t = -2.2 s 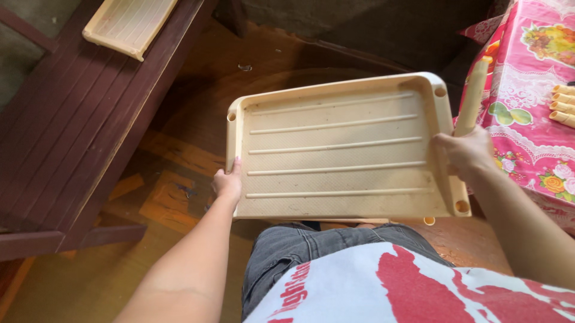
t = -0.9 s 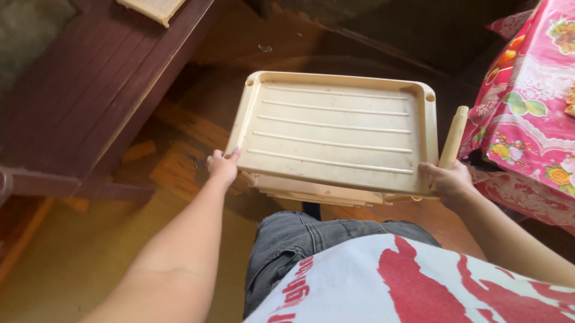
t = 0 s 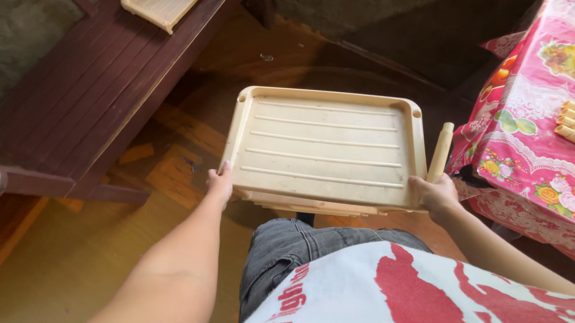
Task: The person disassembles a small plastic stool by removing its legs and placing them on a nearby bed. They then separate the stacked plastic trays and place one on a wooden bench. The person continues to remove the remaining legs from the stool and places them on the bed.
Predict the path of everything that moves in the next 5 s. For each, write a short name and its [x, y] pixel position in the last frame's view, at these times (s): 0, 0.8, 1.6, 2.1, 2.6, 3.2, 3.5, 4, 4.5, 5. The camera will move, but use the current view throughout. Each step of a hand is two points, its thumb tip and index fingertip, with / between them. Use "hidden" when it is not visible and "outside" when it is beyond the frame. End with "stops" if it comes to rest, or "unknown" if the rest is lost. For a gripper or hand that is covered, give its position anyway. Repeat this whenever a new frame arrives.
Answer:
large cream plastic tray: [325, 149] [322, 150] [345, 134] [343, 151] [333, 148] [330, 146] [332, 128] [344, 108] [418, 102] [449, 98]
cream plastic tube leg: [438, 161] [400, 149] [275, 113] [298, 132] [294, 118] [304, 106] [337, 108] [409, 122] outside outside
left hand: [227, 161]/[220, 171] [233, 174]/[218, 172] [263, 126]/[261, 127] [274, 111]/[268, 109] [269, 99]/[259, 100] [266, 109]/[250, 111] [264, 91]/[263, 95] [256, 86]/[257, 89] [316, 107]/[306, 97] [358, 109]/[330, 100]
right hand: [411, 176]/[417, 176] [394, 175]/[405, 166] [289, 149]/[290, 143] [314, 165]/[314, 154] [309, 154]/[313, 141] [311, 146]/[320, 137] [337, 148]/[346, 139] [391, 155]/[402, 152] [529, 195]/[534, 197] outside/[565, 226]

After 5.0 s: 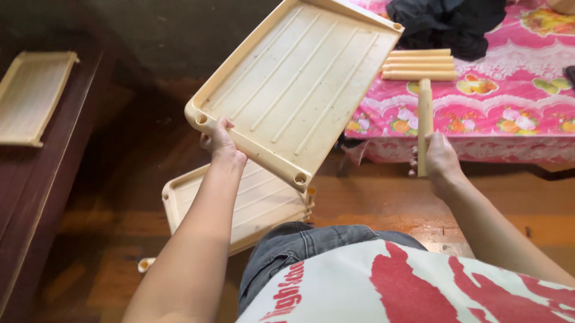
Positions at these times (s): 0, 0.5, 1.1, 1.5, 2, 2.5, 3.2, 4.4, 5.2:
large cream plastic tray: [296, 85] [340, 57] [346, 50] [348, 55] [346, 50] [338, 55] [326, 69] [319, 68] [301, 62]
cream plastic tube leg: [425, 127] [441, 100] [430, 62] [432, 63] [437, 57] [453, 47] stops
cream plastic tube leg: hidden hidden hidden hidden hidden hidden [278, 103] [267, 101] [284, 132]
left hand: [231, 123]/[213, 124] [281, 97]/[262, 101] [300, 98]/[278, 112] [304, 101]/[281, 115] [303, 101]/[280, 117] [298, 91]/[276, 112] [291, 100]/[292, 115] [271, 89]/[274, 97] [263, 96]/[267, 106]
right hand: [429, 135]/[420, 141] [438, 111]/[441, 110] [449, 71]/[449, 59] [449, 67]/[445, 58] [448, 66]/[454, 49] [372, 78]/[360, 88] [373, 61]/[362, 70] [369, 54]/[362, 63] [353, 49]/[343, 57]

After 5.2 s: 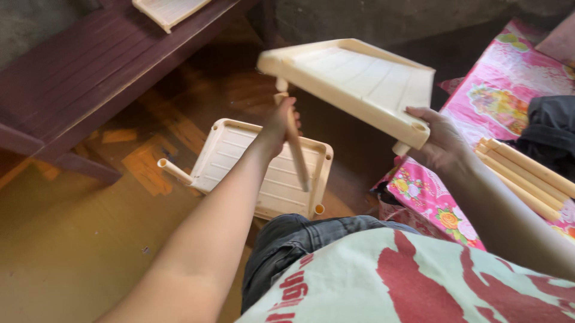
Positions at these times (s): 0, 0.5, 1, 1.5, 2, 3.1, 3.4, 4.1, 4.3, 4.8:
large cream plastic tray: [352, 88] [366, 95] [364, 117] [385, 128] [387, 121] [402, 115] [406, 116] [398, 120] [374, 129] [348, 136]
cream plastic tube leg: [294, 142] [331, 133] [348, 132] [378, 146] [429, 156] [506, 181] [510, 180] [519, 171] stops
left hand: [295, 98]/[294, 109] [338, 88]/[351, 84] [365, 88]/[370, 89] [404, 107]/[401, 104] [419, 110]/[408, 109] [416, 91]/[418, 98] [419, 93]/[421, 100] [415, 100]/[418, 107] [385, 112]/[395, 119] [314, 142]/[334, 141]
right hand: [410, 107]/[397, 108] [418, 118]/[405, 120] [436, 136]/[406, 133] [381, 146]/[378, 134] [435, 149]/[433, 147] [541, 196]/[517, 191] [537, 193]/[515, 187] [464, 131]/[428, 139] [411, 113]/[385, 124] [360, 138]/[352, 137]

